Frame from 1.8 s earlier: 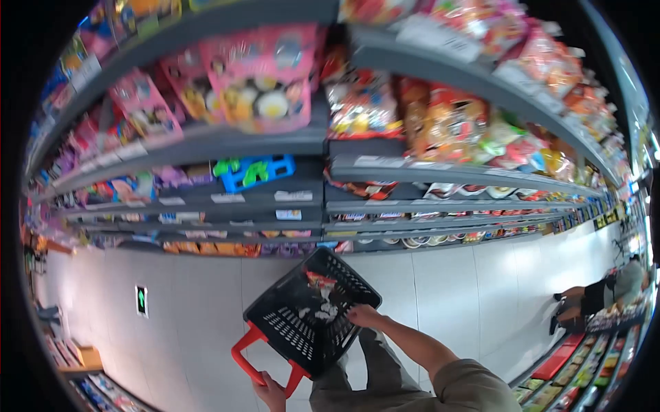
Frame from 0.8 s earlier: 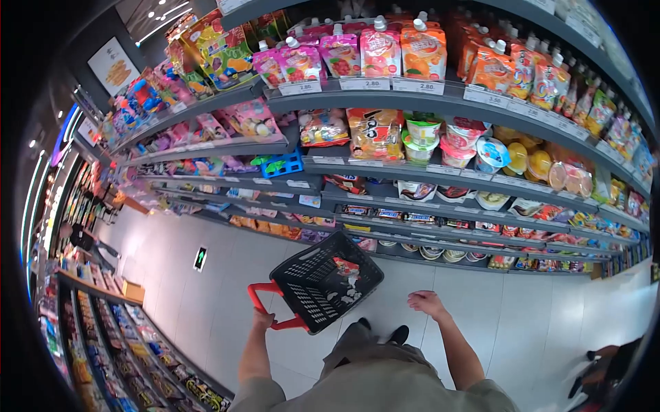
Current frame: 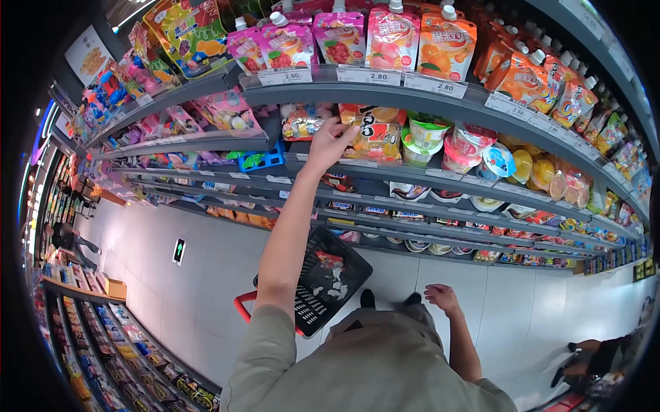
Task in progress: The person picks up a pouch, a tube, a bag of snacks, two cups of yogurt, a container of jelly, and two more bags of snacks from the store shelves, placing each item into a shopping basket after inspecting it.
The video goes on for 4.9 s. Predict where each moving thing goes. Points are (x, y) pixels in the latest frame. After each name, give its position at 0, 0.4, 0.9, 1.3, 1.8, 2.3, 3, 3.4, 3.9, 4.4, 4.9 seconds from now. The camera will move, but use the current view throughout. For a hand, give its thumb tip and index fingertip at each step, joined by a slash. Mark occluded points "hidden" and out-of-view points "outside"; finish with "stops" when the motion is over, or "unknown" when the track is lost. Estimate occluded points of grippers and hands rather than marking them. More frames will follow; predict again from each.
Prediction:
black shopping basket with red handle: (325, 278) (325, 278) (325, 278) (325, 278) (325, 278) (325, 278) (325, 278) (325, 278) (287, 253) (294, 250) (299, 255)
orange and red snack bag: (373, 134) (371, 133) (332, 154) (350, 214) (346, 252) (349, 267) (359, 289) (322, 269) (340, 266) (348, 263) (366, 268)
left hand: (351, 128)/(341, 121) (345, 121)/(346, 125) (296, 147)/(303, 152) (312, 206)/(319, 209) (354, 235)/(378, 242) (351, 251)/(374, 261) (340, 279)/(345, 283) (268, 302)/(263, 301) (254, 316)/(249, 315) (256, 318)/(246, 316) (259, 311)/(249, 313)
right hand: (429, 287)/(426, 288) (430, 277)/(426, 277) (398, 220)/(391, 211) (379, 249)/(384, 221) (381, 247)/(387, 225) (387, 242)/(385, 233) (373, 269)/(374, 286) (329, 279)/(336, 282) (341, 274)/(346, 276) (352, 279)/(354, 279) (366, 289)/(367, 288)

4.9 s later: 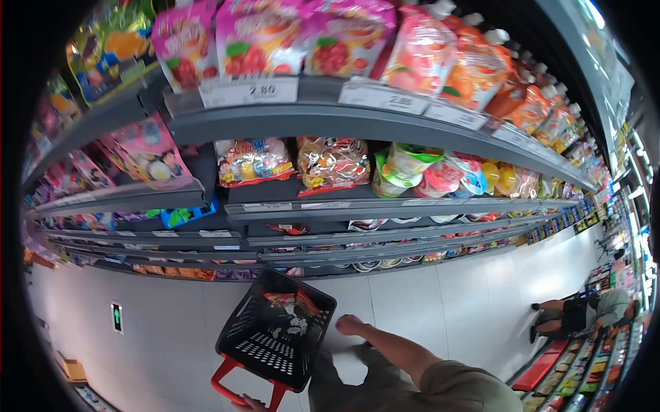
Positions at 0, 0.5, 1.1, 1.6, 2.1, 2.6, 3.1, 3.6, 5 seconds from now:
black shopping basket with red handle: (276, 330) (302, 344) (324, 345) (314, 339) (327, 340) stops
green and white yogurt cup: (412, 160) (412, 160) (412, 160) (412, 160) (412, 160) (412, 160) (410, 162) (403, 162) (503, 284)
left hand: (245, 393)/(233, 396) (257, 400)/(243, 398) (309, 408)/(290, 405) (314, 409)/(295, 407) (343, 410)/outside (343, 396)/(324, 409) (442, 179)/(404, 151) (442, 173)/(409, 154) (516, 299)/(495, 271)
right hand: (339, 329)/(339, 327) (393, 343)/(390, 344) (432, 337)/(427, 338) (433, 310)/(428, 310) (433, 297)/(427, 296) (455, 286)/(448, 286) (452, 287)/(446, 287) (453, 287)/(447, 287) (546, 268)/(506, 259)

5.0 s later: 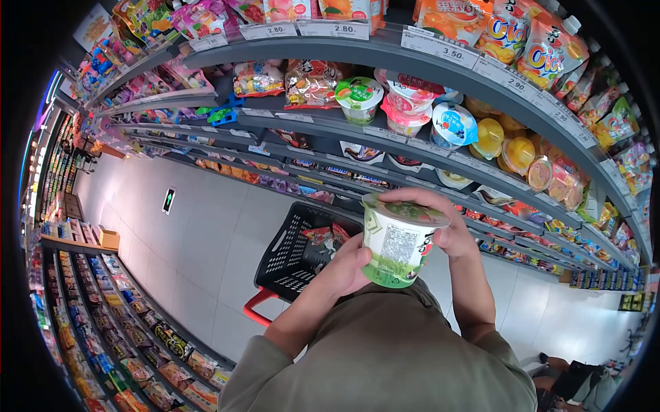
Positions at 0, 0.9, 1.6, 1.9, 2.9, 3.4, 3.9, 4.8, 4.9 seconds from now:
black shopping basket with red handle: (301, 252) (301, 252) (301, 252) (301, 252) (301, 252) (301, 252) (298, 259) (288, 275) (295, 278)
green and white yogurt cup: (399, 241) (374, 199) (368, 210) (387, 222) (365, 260) (320, 246) (325, 244) (330, 256) (330, 256)
left hand: (364, 250)/(404, 223) (380, 225)/(343, 185) (376, 245)/(352, 204) (398, 254)/(373, 220) (251, 316)/(235, 316) (260, 308)/(259, 306) (259, 297)/(258, 299) (272, 321)/(265, 311) (276, 327)/(269, 314)
right hand: (436, 239)/(387, 196) (379, 206)/(388, 164) (394, 191)/(375, 183) (416, 193)/(393, 188) (367, 273)/(366, 237) (325, 257)/(320, 233) (332, 247)/(323, 236) (376, 279)/(380, 275) (382, 288)/(386, 285)

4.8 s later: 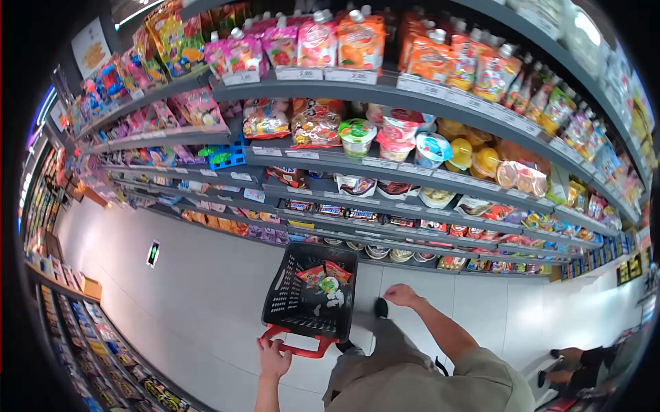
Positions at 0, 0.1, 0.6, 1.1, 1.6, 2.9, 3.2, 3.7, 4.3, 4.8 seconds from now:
black shopping basket with red handle: (310, 291) (312, 292) (307, 295) (314, 301) (310, 310) stops
blue and white yogurt cup: (432, 150) (432, 150) (432, 150) (432, 150) (431, 148) (440, 188) (447, 231) (449, 235) (444, 236) (481, 244)
left hand: (289, 351)/(280, 342) (293, 357)/(284, 345) (327, 360)/(315, 353) (344, 362)/(337, 360) (362, 360)/(350, 362) (406, 255)/(407, 258) (446, 225)/(462, 228) (436, 227)/(463, 230) (462, 253)/(441, 220) (501, 257)/(484, 243)
right hand: (384, 298)/(386, 295) (391, 304)/(393, 303) (432, 273)/(428, 267) (472, 251)/(460, 242) (455, 164)/(459, 141) (458, 186)/(458, 165) (470, 210)/(454, 203) (490, 205)/(459, 207) (472, 220)/(452, 210) (516, 220)/(471, 218)

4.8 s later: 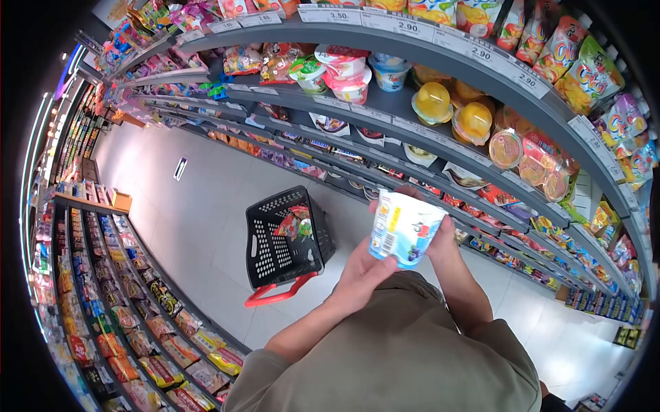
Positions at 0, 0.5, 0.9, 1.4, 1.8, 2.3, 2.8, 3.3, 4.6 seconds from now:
black shopping basket with red handle: (289, 238) (289, 238) (289, 238) (284, 243) (291, 244) (285, 243) (287, 239) (282, 237) (299, 270)
blue and white yogurt cup: (404, 229) (413, 246) (375, 244) (318, 239) (305, 236) (309, 244) (307, 254) stops
left hand: (396, 260)/(397, 230) (426, 281)/(390, 232) (359, 280)/(343, 246) (259, 282)/(256, 278) (247, 286)/(243, 285) (243, 281)/(248, 285) (246, 287)/(247, 284) (267, 289)/(263, 297) (332, 303)/(318, 305)
right hand: (451, 217)/(391, 189) (466, 242)/(409, 207) (390, 260)/(345, 213) (294, 247)/(282, 221) (285, 244)/(280, 223) (295, 244)/(285, 233) (290, 243)/(284, 235) (307, 227)/(313, 223) (438, 309)/(436, 309)

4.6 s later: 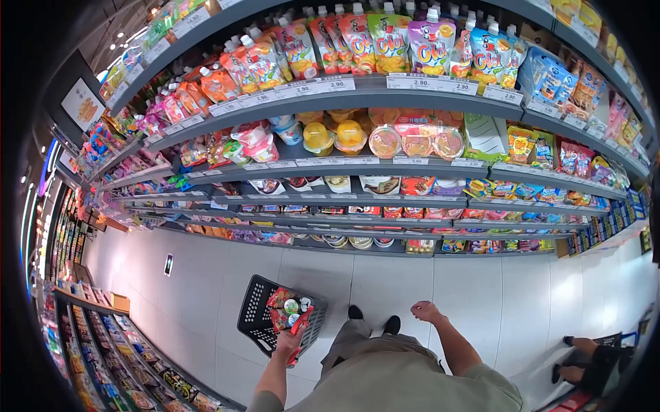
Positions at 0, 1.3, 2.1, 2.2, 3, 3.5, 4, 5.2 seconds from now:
black shopping basket with red handle: (280, 316) (304, 323) (311, 330) stops
yellow fruit jelly cup: (317, 137) (317, 137) (317, 137) (317, 137) (313, 139) (327, 180) (344, 232) (380, 264)
left hand: (304, 327)/(296, 335) (339, 324)/(335, 340) (339, 333)/(349, 350) (335, 335)/(344, 346) (332, 331)/(335, 337) (306, 286)/(308, 283) (326, 258)/(307, 230) (378, 257)/(373, 249)
right hand: (412, 309)/(412, 310) (412, 268)/(412, 267) (351, 193)/(346, 186) (345, 163)/(343, 156) (300, 145)/(318, 130) (328, 162)/(312, 174) (349, 214)/(321, 231) (381, 239)/(380, 260)

